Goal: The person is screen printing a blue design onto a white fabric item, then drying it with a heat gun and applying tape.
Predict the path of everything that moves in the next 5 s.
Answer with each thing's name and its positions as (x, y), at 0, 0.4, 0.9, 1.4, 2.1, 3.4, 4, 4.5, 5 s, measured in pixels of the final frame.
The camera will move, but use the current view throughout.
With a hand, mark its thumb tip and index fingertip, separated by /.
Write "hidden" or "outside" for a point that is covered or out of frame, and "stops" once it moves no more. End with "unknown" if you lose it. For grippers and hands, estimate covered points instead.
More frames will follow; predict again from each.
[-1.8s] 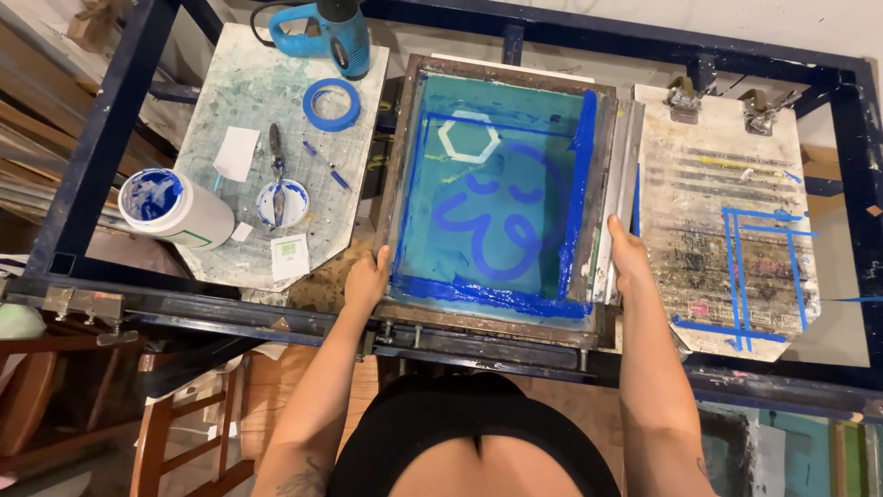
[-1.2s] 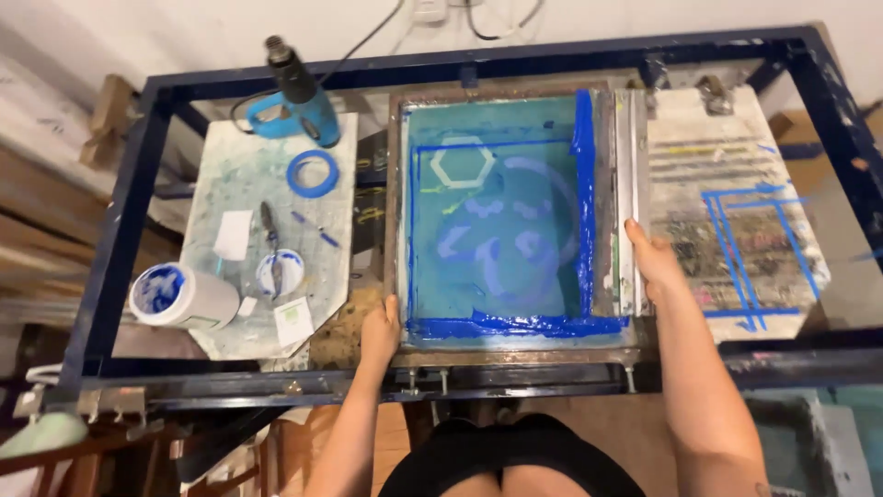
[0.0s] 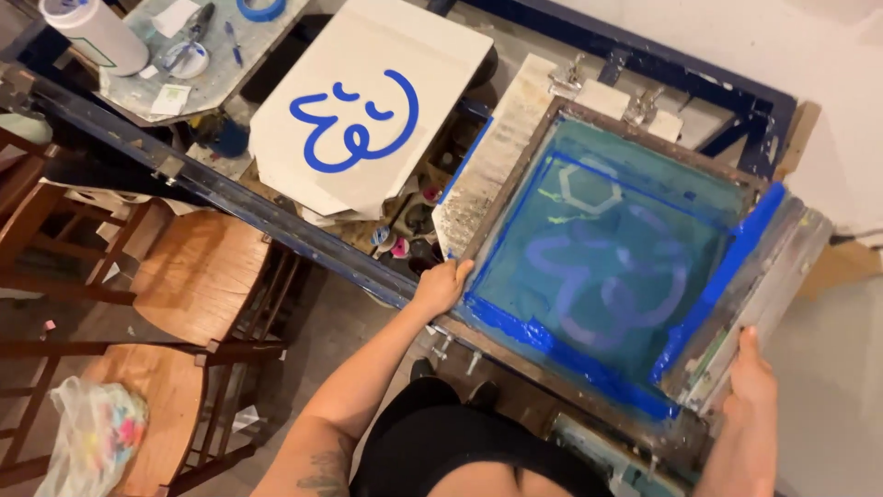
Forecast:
wooden screen printing frame: (607, 269) (611, 250) (611, 250) (611, 250) (611, 250) (593, 252) (594, 251) (598, 256) (594, 261)
metal squeegee: (745, 297) (711, 270) (618, 291) (608, 350) (597, 362) (643, 160) (698, 193) (672, 155) (666, 152)
left hand: (472, 261)/(456, 284) (542, 318)/(536, 278) (543, 275)/(579, 262) (537, 329)/(567, 295) (532, 351)/(566, 298) (456, 266)/(455, 265) (460, 263)/(458, 264) (461, 266)/(461, 265) (460, 273)/(460, 270)
right hand: (750, 327)/(725, 339) (674, 307)/(676, 309) (608, 318)/(617, 320) (608, 365)/(627, 355) (597, 387)/(612, 359) (669, 176)/(681, 156) (705, 189)/(703, 160) (646, 146)/(666, 150) (652, 167)/(678, 152)

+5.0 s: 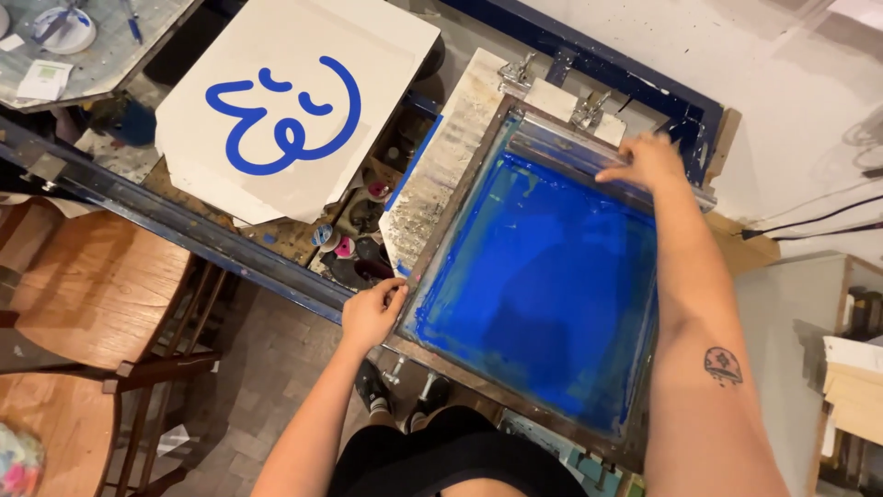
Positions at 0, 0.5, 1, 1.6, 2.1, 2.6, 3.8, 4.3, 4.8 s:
wooden screen printing frame: (541, 276) (544, 258) (551, 260) (549, 257) (550, 264) (564, 237) stops
metal squeegee: (607, 163) (570, 281) (608, 277) (669, 326) (668, 327) (639, 303) hidden hidden hidden
blue ballpoint pen: (131, 19) (131, 19) hidden hidden hidden hidden hidden (133, 103) outside
left hand: (406, 291)/(406, 287) (404, 285)/(404, 283) (401, 286)/(402, 283) (400, 285)/(400, 282) (396, 286)/(397, 273) (287, 308)/(299, 298) (110, 9)/outside outside outside
right hand: (594, 178)/(618, 163) (562, 291)/(580, 283) (605, 304)/(632, 318) (670, 312)/(678, 323) (686, 322)/(674, 326) (624, 245)/(634, 236) (202, 65)/(219, 71) (219, 139)/(234, 126) (42, 68)/(29, 42)

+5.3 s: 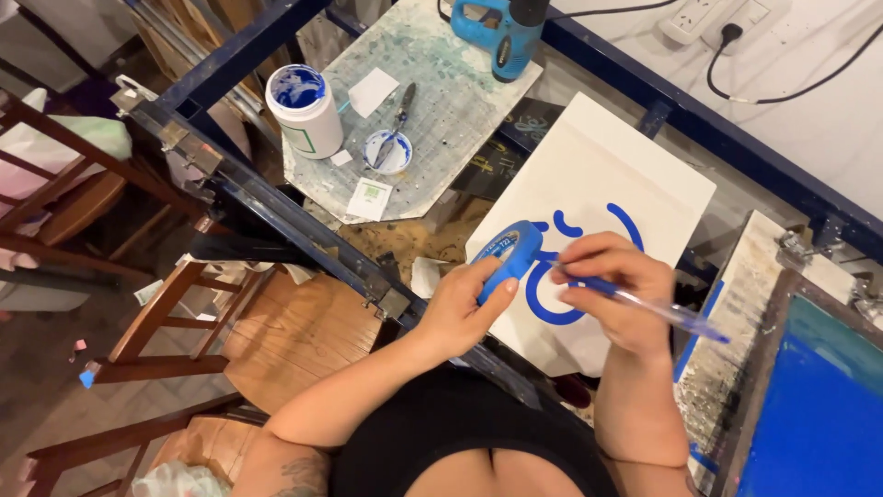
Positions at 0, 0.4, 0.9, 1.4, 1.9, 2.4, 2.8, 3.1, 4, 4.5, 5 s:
roll of blue tape: (506, 258) (518, 288) (515, 289) (517, 286) (523, 287) (522, 284) (431, 248) (368, 215) (468, 257) (530, 235) (506, 227)
blue ballpoint pen: (642, 304) (661, 279) (657, 292) (658, 284) (661, 269) (660, 261) (484, 131) (464, 123) stops
small piece of blue tape: hidden hidden hidden hidden hidden hidden hidden hidden hidden (557, 229) (571, 183)
left hand: (519, 283)/(504, 298) (535, 317)/(518, 322) (535, 318)/(517, 321) (535, 317)/(519, 318) (537, 321)/(518, 319) (530, 314)/(513, 317) (447, 277)/(423, 279) (386, 234)/(368, 241) (486, 240)/(472, 190) (536, 250)/(543, 206) (540, 240)/(539, 235)
right hand: (564, 286)/(569, 272) (541, 266)/(577, 294) (537, 266)/(576, 302) (543, 261)/(581, 296) (549, 254)/(588, 286) (554, 254)/(591, 285) (475, 147)/(489, 141) (453, 117)/(471, 113) (493, 222)/(490, 227) (573, 210)/(567, 221) (547, 233)/(545, 219)

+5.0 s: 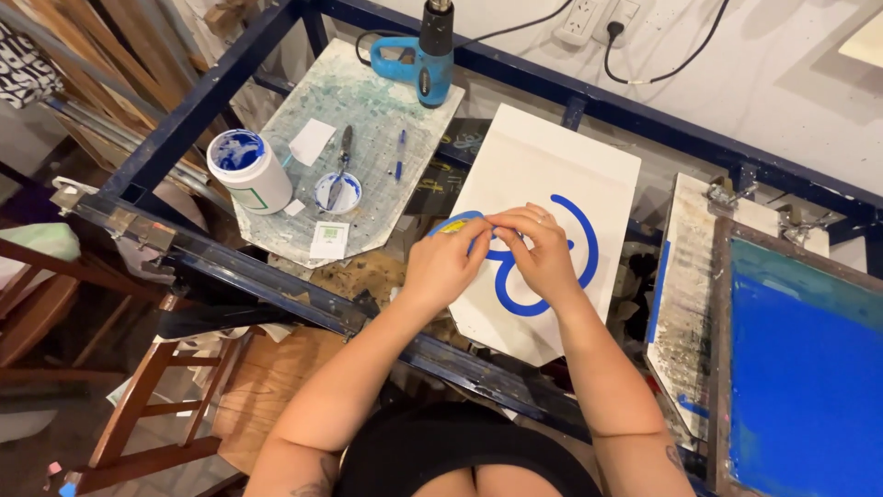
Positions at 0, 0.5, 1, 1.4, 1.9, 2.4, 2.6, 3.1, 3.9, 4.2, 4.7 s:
roll of blue tape: (457, 232) (429, 217) (405, 267) (417, 254) (415, 263) (382, 149) (381, 121) stops
blue heat gun: (430, 62) (430, 62) (430, 62) (430, 62) (430, 62) (430, 62) (430, 62) (447, 56) (562, 107) (604, 123) (547, 158)
small piece of blue tape: (508, 183) (513, 162) (516, 147) stops
left hand: (490, 237)/(489, 233) (447, 222)/(450, 221) (409, 270)/(421, 276) (425, 259)/(437, 264) (420, 271)/(430, 272) (407, 170)/(399, 149) (396, 134)/(396, 120) (410, 142)/(409, 128) (591, 151)/(548, 96) (636, 180)/(591, 100) (315, 278)/(261, 285)
right hand: (493, 229)/(489, 217) (512, 195)/(507, 201) (509, 143)/(526, 114) (508, 146)/(539, 105) (528, 145)/(529, 135) (458, 121)/(447, 107) (424, 69)/(419, 56) (444, 59)/(432, 45) (547, 170)/(610, 78) (566, 183)/(601, 121) (502, 205)/(545, 147)

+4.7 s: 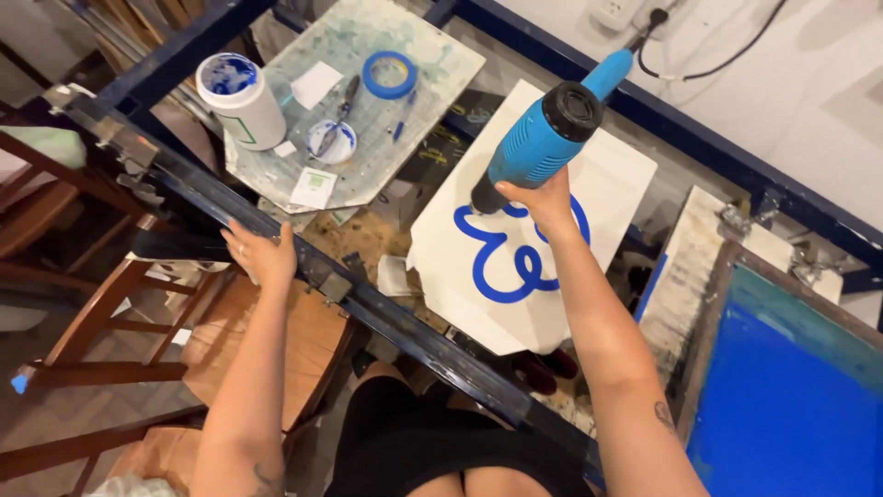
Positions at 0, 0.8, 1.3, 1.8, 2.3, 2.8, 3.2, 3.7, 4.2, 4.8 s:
blue heat gun: (542, 142) (543, 143) (534, 144) (527, 143) (533, 141) (546, 156) (530, 150) (541, 157) (555, 159) (572, 184)
left hand: (290, 224)/(234, 221) (261, 225)/(229, 224) (265, 226)/(232, 224) (266, 227)/(233, 224) (267, 230)/(234, 225) stops
right hand: (481, 181)/(537, 128) (488, 180)/(553, 130) (477, 183)/(538, 132) (469, 185)/(518, 133) (485, 181)/(541, 132) (494, 192)/(543, 143) (472, 191)/(520, 143) (478, 202)/(516, 146) (505, 197)/(555, 144) (510, 224)/(549, 170)

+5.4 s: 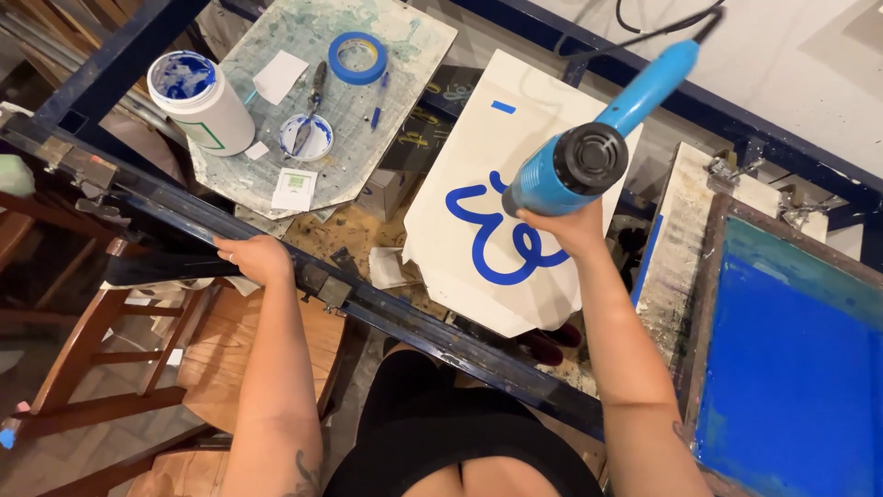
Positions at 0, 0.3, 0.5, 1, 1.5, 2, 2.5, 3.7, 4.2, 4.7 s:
blue heat gun: (568, 170) (570, 176) (573, 183) (562, 194) (570, 193) (563, 201) (575, 209) (625, 230) (622, 204) (633, 206)
right hand: (513, 218)/(548, 165) (513, 228)/(546, 172) (511, 238)/(545, 179) (507, 253)/(536, 190) (518, 235)/(551, 183) (507, 255)/(534, 199) (514, 261)/(547, 205) (556, 271)/(589, 222) (559, 252)/(600, 195) (563, 242)/(611, 191)

